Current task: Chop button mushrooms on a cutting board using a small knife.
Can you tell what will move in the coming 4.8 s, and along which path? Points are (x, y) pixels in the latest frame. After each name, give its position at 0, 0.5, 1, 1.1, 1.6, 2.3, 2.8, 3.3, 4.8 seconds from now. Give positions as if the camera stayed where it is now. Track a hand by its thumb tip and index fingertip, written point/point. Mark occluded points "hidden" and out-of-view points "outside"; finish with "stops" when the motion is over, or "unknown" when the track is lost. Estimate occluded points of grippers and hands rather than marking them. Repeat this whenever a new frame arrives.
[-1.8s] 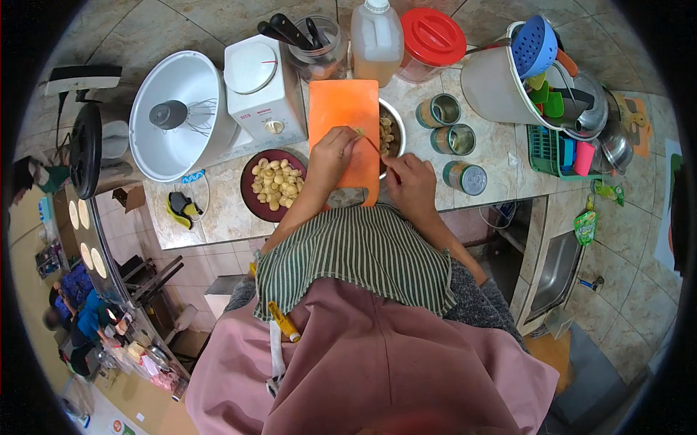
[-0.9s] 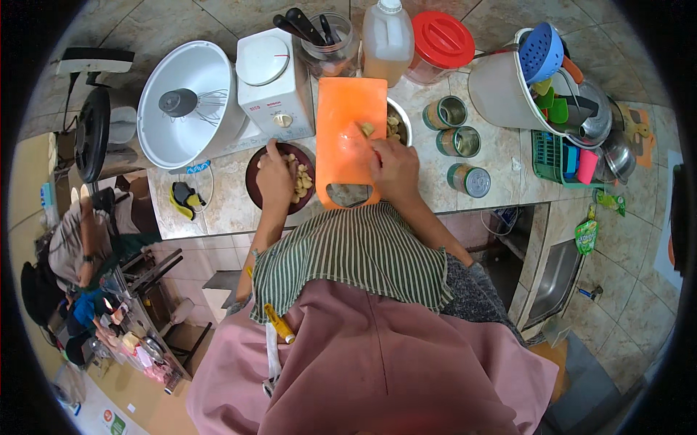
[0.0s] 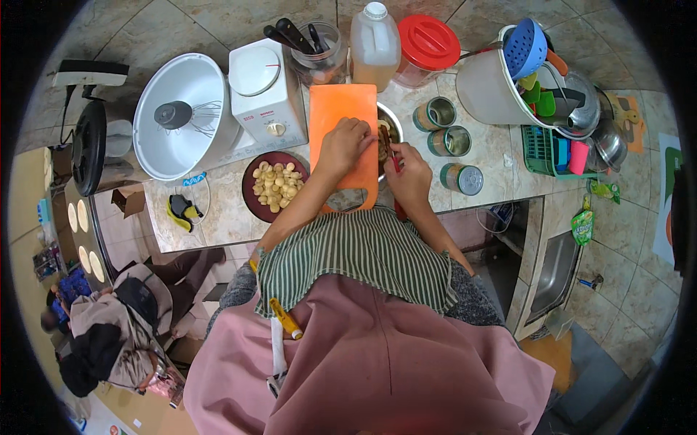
small red-handled knife: (392, 156) (389, 154) (379, 152) (378, 150) (370, 139) (369, 139) (372, 144) (389, 166) (383, 154)
button mushroom: hidden (351, 133) (359, 127) (359, 127) (359, 124) (361, 125) (361, 125) (371, 118) (371, 118)
left hand: (373, 138)/(364, 131) (356, 141)/(349, 128) (356, 137)/(354, 129) (358, 134)/(356, 126) (358, 133)/(356, 127) (359, 134)/(357, 127) (356, 136)/(355, 130) (325, 150)/(320, 145) (354, 143)/(353, 135)
right hand: (390, 161)/(395, 147) (387, 159)/(391, 145) (379, 162)/(381, 148) (380, 161)/(381, 146) (376, 149)/(370, 135) (378, 155)/(374, 143) (379, 158)/(374, 145) (391, 176)/(388, 165) (383, 161)/(383, 148)

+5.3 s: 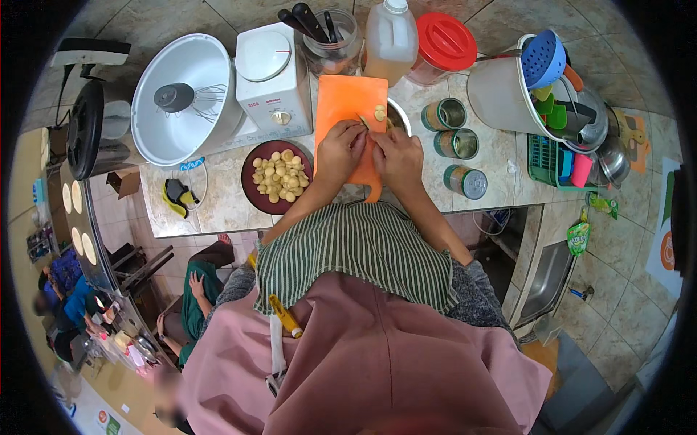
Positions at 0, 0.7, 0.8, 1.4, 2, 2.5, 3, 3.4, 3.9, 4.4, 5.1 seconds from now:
small red-handled knife: (370, 133) (381, 152) (388, 162) (364, 147) (360, 156) stops
green-labelled mushroom can: (466, 182) (466, 182) (466, 182) (466, 182) (464, 178) (464, 173) (468, 177) (469, 177) (472, 178) (467, 176) (554, 230)
left hand: (362, 134)/(361, 128) (361, 136)/(359, 131) (360, 136)/(358, 130) (342, 135)/(340, 124) (447, 198)/(458, 175) (466, 189)/(471, 158) (469, 190)/(471, 159) (471, 192)/(474, 162) (470, 188)/(470, 157) (460, 189)/(462, 158) (543, 239)/(560, 211)
right hand: (378, 148)/(374, 136) (388, 166)/(385, 156) (392, 173)/(389, 162) (365, 153)/(363, 142) (469, 182)/(477, 176) (469, 177)/(472, 173) (481, 167)/(478, 170) (464, 176)/(471, 179) (471, 183)/(487, 183) (474, 171)/(484, 161) (543, 230)/(560, 212)

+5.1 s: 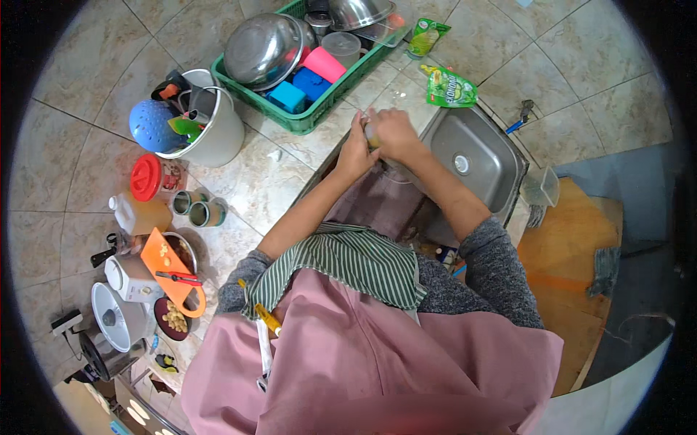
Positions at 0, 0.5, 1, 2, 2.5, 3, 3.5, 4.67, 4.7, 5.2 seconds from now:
small red-handled knife: (179, 277) (179, 277) (179, 277) (179, 277) (178, 269) (198, 265) (183, 260) (184, 268) (184, 269) (189, 266)
green-labelled mushroom can: (371, 135) (413, 133) (411, 134) (405, 137) stops
button mushroom: hidden hidden hidden hidden hidden (180, 282) (183, 267) stops
left hand: (382, 151)/(361, 113) (318, 187)/(310, 175) (306, 191)/(300, 181) (175, 318)/(171, 316) (181, 294)/(180, 295) (185, 280)/(179, 278) (187, 265)/(185, 264) stops
right hand: (378, 144)/(370, 111) (418, 147)/(417, 124) (418, 148)/(413, 125) (222, 240)/(214, 232) (191, 267)/(183, 258) (200, 261)/(201, 258) (195, 257)/(187, 249) (204, 263)/(191, 261) (203, 264)/(190, 262) (208, 262)/(195, 260)

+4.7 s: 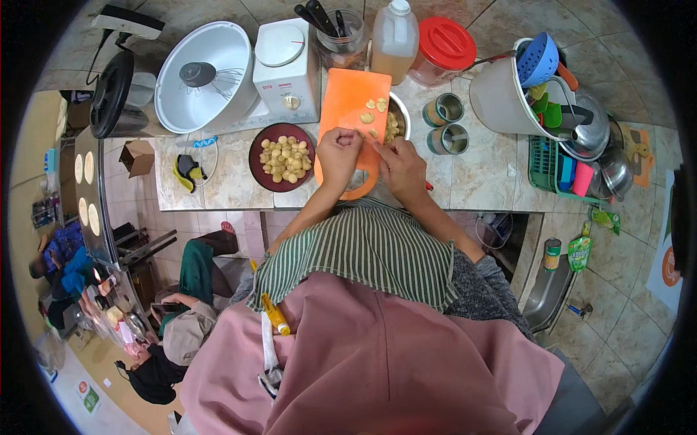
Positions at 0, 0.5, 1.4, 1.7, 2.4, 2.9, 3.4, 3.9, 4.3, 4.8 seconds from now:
small red-handled knife: (376, 147) (386, 153) (372, 145) (373, 149) (376, 146) (378, 146) (371, 149) (373, 153) (381, 162) (370, 154)
button mushroom: hidden hidden hidden hidden (297, 140) (356, 140) (360, 140) stops
left hand: (358, 134)/(354, 135) (357, 136)/(353, 137) (354, 138)/(353, 137) (352, 138)/(350, 137) (305, 140)/(300, 135) (359, 146)/(355, 136) (356, 146)/(355, 141) stops
right hand: (385, 160)/(378, 145) (393, 166)/(386, 150) (382, 158)/(374, 143) (384, 162)/(377, 148) (387, 156)/(381, 141) (385, 157)/(379, 143) (376, 161)/(370, 147) (380, 168)/(374, 152) (389, 176)/(382, 161) (379, 168)/(373, 154)

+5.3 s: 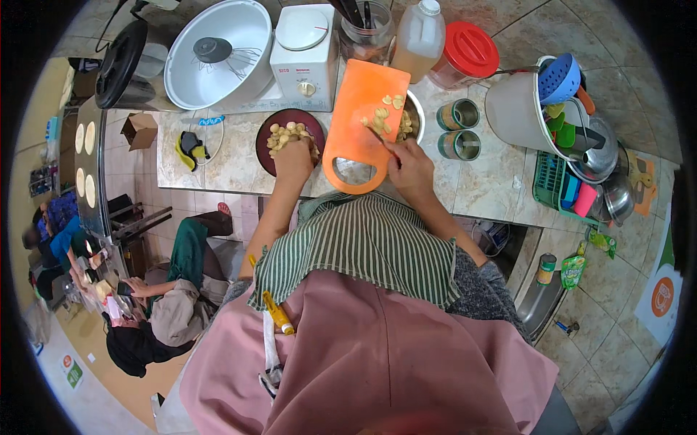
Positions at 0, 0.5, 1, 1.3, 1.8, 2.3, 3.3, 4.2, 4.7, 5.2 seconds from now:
small red-handled knife: (386, 146) (389, 150) (383, 151) (379, 148) (385, 153) (391, 161) (384, 154) (424, 164) (422, 154) (431, 164)
button mushroom: hidden (357, 144) (370, 141) (371, 140) (371, 142) (371, 143) (368, 143) (380, 137) hidden hidden
left hand: (310, 151)/(306, 145) (366, 142)/(360, 129) (366, 150)/(367, 140) (365, 150)/(367, 141) (364, 149)/(365, 143) (365, 149)/(365, 143) (363, 148)/(364, 144) (388, 159)/(363, 119) (403, 157)/(391, 120) (389, 138)/(380, 107)
right hand: (392, 157)/(388, 144) (395, 160)/(391, 144) (393, 165)/(386, 149) (386, 159)/(378, 142) (395, 168)/(388, 152) (399, 177)/(392, 161) (397, 169)/(388, 154) (424, 174)/(423, 157) (421, 162)/(424, 146) (428, 172)/(433, 156)

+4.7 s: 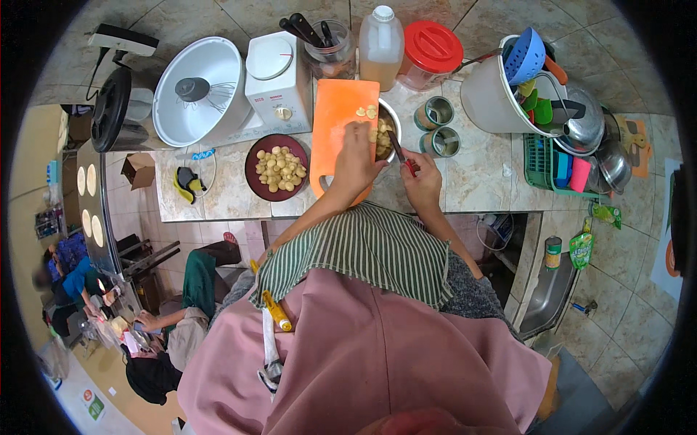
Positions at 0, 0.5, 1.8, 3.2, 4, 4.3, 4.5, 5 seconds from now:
small red-handled knife: (404, 159) (414, 167) (412, 167) (357, 140) (360, 147) (377, 164) (364, 152) (370, 161)
left hand: (385, 164)/(367, 131) (370, 149)/(355, 120) (299, 170)/(301, 160) (352, 141)/(349, 140) stops
right hand: (404, 167)/(404, 151) (412, 175)/(414, 159) (412, 175)/(412, 158) (368, 156)/(362, 142) (368, 161)/(362, 146) (385, 177)/(379, 164) (375, 169)/(370, 154) (378, 173)/(372, 159)

